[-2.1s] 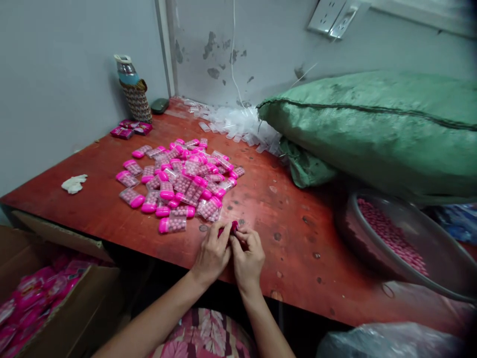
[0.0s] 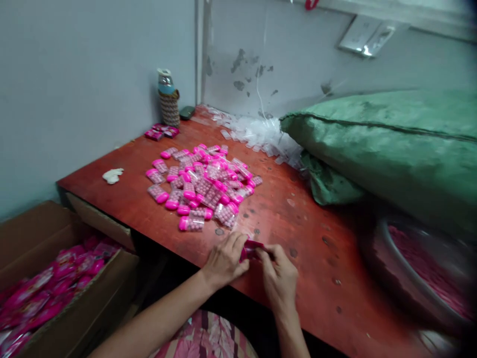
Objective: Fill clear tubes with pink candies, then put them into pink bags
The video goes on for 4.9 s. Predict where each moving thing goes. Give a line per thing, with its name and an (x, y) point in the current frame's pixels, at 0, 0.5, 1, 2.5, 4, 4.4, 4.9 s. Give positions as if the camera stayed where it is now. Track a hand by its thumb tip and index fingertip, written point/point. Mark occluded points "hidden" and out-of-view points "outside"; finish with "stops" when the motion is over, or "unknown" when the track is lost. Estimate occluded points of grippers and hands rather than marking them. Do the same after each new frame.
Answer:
stack of pink printed bags: (252, 249) (256, 241) (260, 234) hidden (257, 244) (268, 250) (264, 237)
banded bundle of pink bags: hidden (160, 164) (123, 156) stops
left hand: (244, 256)/(249, 237) (160, 165)/(152, 154) (149, 153)/(141, 144) unknown

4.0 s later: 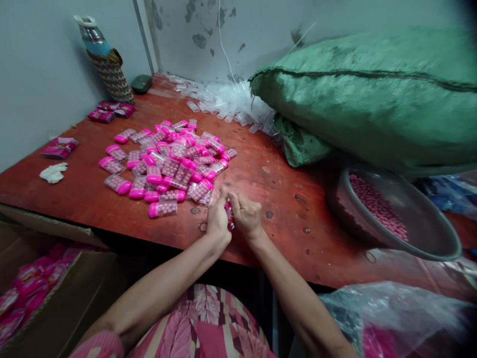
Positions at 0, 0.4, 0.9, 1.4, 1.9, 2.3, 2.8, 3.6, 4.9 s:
stack of pink printed bags: (230, 216) (242, 219) (240, 208) (236, 208) (230, 209) (234, 210) (234, 211) hidden (230, 209)
crumpled white cloth: (54, 173) (54, 173) (54, 173) (52, 172) (77, 199) stops
pink printed bag: hidden hidden hidden hidden hidden hidden hidden (205, 221) (176, 206)
pink-capped candy tube: hidden hidden hidden hidden (200, 193) (200, 193) (200, 193) (200, 193) (202, 223)
right hand: (228, 201)/(228, 213) (249, 209)/(248, 202) (239, 206)/(247, 201) (237, 211)/(245, 205) (243, 214)/(242, 208) (246, 219)/(245, 211) (241, 208)/(244, 199) (213, 210)/(213, 202) (199, 226)/(201, 222)

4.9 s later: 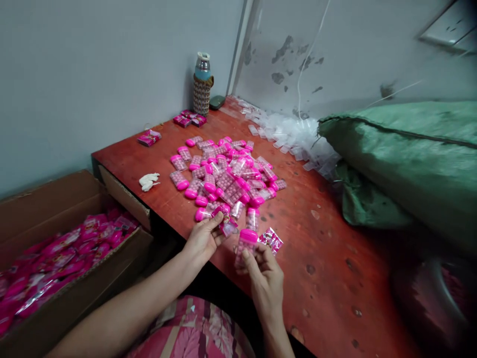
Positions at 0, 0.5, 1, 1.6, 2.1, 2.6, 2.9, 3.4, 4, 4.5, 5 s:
pink printed bag: (225, 220) (235, 222) (241, 218) (243, 221) (246, 224) (239, 235) (142, 216) hidden hidden hidden hidden
pink printed bag: hidden hidden hidden hidden hidden hidden hidden hidden (281, 245) (243, 246) (232, 222)
pink-capped candy tube: (247, 248) (242, 248) (241, 247) (242, 248) (244, 247) (240, 244) (140, 215) hidden hidden hidden hidden
pink-capped candy tube: (253, 219) (253, 219) (253, 219) (253, 219) (253, 219) (253, 219) (253, 219) (253, 219) (253, 219) (260, 219) (253, 249)
left hand: (222, 214)/(221, 215) (234, 219)/(232, 222) (245, 228)/(243, 231) (249, 230)/(249, 237) (254, 240)/(252, 247) (246, 249)/(246, 257) (157, 222)/(180, 214) (269, 251)/(279, 238) (277, 257)/(283, 244) (248, 244)/(246, 248) (230, 220)/(229, 220)
right hand: (247, 252)/(247, 247) (244, 251)/(243, 248) (243, 253)/(241, 249) (245, 251)/(243, 246) (248, 250)/(247, 246) (243, 254)/(247, 252) (245, 253)/(246, 251) (271, 273)/(267, 274) (287, 256)/(293, 245) (258, 225)/(267, 220) (261, 252)/(254, 250)

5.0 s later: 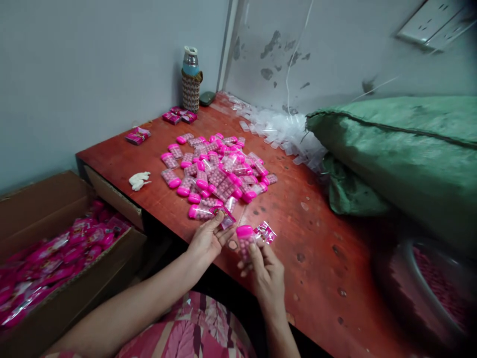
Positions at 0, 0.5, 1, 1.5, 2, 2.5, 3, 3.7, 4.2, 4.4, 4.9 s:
pink printed bag: (224, 217) (237, 215) (247, 222) (239, 219) (243, 230) (146, 205) hidden hidden hidden hidden hidden
pink printed bag: hidden hidden hidden hidden hidden hidden hidden (239, 243) (184, 246) (188, 231) (220, 219)
pink-capped candy tube: (246, 242) (241, 243) (243, 243) (239, 239) (242, 237) (142, 204) hidden hidden hidden hidden hidden
pink-capped candy tube: (200, 212) (200, 212) (200, 212) (200, 212) (200, 212) (200, 212) (200, 212) (200, 212) (199, 212) (217, 225) (236, 244)
left hand: (223, 215)/(222, 215) (241, 222)/(240, 230) (251, 231)/(248, 241) (243, 231)/(244, 238) (247, 241)/(249, 247) (159, 220)/(181, 209) (264, 238)/(267, 229) (242, 243)/(244, 248) (187, 238)/(185, 243) (188, 224)/(189, 225) (217, 214)/(217, 217)
right hand: (253, 244)/(246, 242) (249, 247)/(243, 244) (253, 246)/(246, 243) (249, 252)/(249, 245) (250, 253)/(253, 247) (258, 249)/(259, 247) (284, 257)/(280, 256) (249, 239)/(250, 228) (203, 219)/(201, 210) (217, 232)/(220, 225) (234, 249)/(230, 255)

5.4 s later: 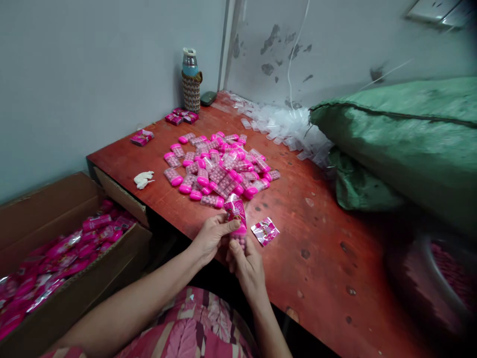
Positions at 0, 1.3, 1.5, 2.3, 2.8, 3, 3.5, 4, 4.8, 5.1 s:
stack of pink printed bags: (265, 231) (265, 231) (265, 231) (249, 234) hidden hidden hidden hidden (245, 229) (245, 229)
pink printed bag: (236, 210) (220, 224) (143, 204) hidden hidden hidden hidden hidden hidden hidden
pink printed bag: hidden hidden hidden hidden (250, 232) (234, 232) (192, 233) (183, 216) (208, 210) (218, 211)
pink-capped candy tube: (239, 236) (223, 231) (142, 204) hidden hidden hidden hidden hidden hidden hidden
pink-capped candy tube: (212, 201) (212, 201) (212, 201) (212, 201) (212, 201) (212, 201) (210, 210) (217, 211) (216, 233) (225, 231)
left hand: (240, 221)/(237, 223) (221, 233)/(222, 239) (140, 215)/(170, 206) (246, 236)/(252, 230) (246, 237)/(249, 223) (234, 235)/(237, 240) (196, 230)/(194, 235) (182, 212)/(181, 213) (209, 213)/(211, 225) (222, 223)/(222, 229)
right hand: (234, 241)/(231, 247) (232, 239)/(236, 239) (247, 240)/(245, 243) (257, 239)/(255, 220) (257, 232)/(262, 221) (244, 228)/(244, 217) (216, 210)/(205, 204) (211, 215)/(223, 212) (211, 236)/(214, 241) (217, 237)/(221, 242)

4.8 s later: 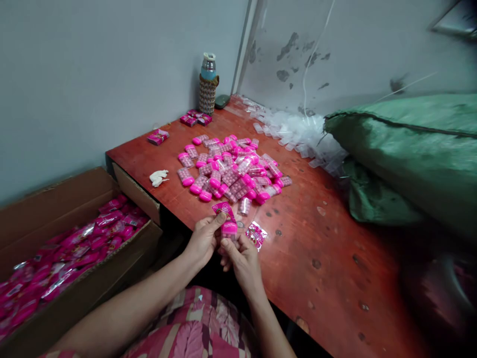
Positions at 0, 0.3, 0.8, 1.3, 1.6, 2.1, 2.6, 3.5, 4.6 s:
pink printed bag: (224, 212) (234, 214) (237, 213) (233, 211) (235, 226) hidden hidden hidden hidden
pink printed bag: hidden hidden hidden hidden hidden hidden hidden (258, 237) (231, 229)
pink-capped candy tube: (229, 236) (238, 234) (239, 235) (235, 232) (236, 233) hidden hidden hidden hidden
left hand: (225, 215)/(226, 227) (238, 226)/(237, 233) (240, 224)/(240, 231) (237, 223)/(240, 233) (239, 238)/(240, 247) (252, 241)/(255, 224) (255, 237)/(262, 235) (256, 236)/(261, 227) (235, 227)/(234, 232)
right hand: (226, 239)/(227, 243) (231, 240)/(234, 245) (239, 242)/(241, 233) (239, 243)/(241, 239) (240, 241)/(243, 243) (286, 245)/(279, 248) (277, 244)/(271, 243) (270, 238)/(272, 232) (250, 203)/(255, 208)

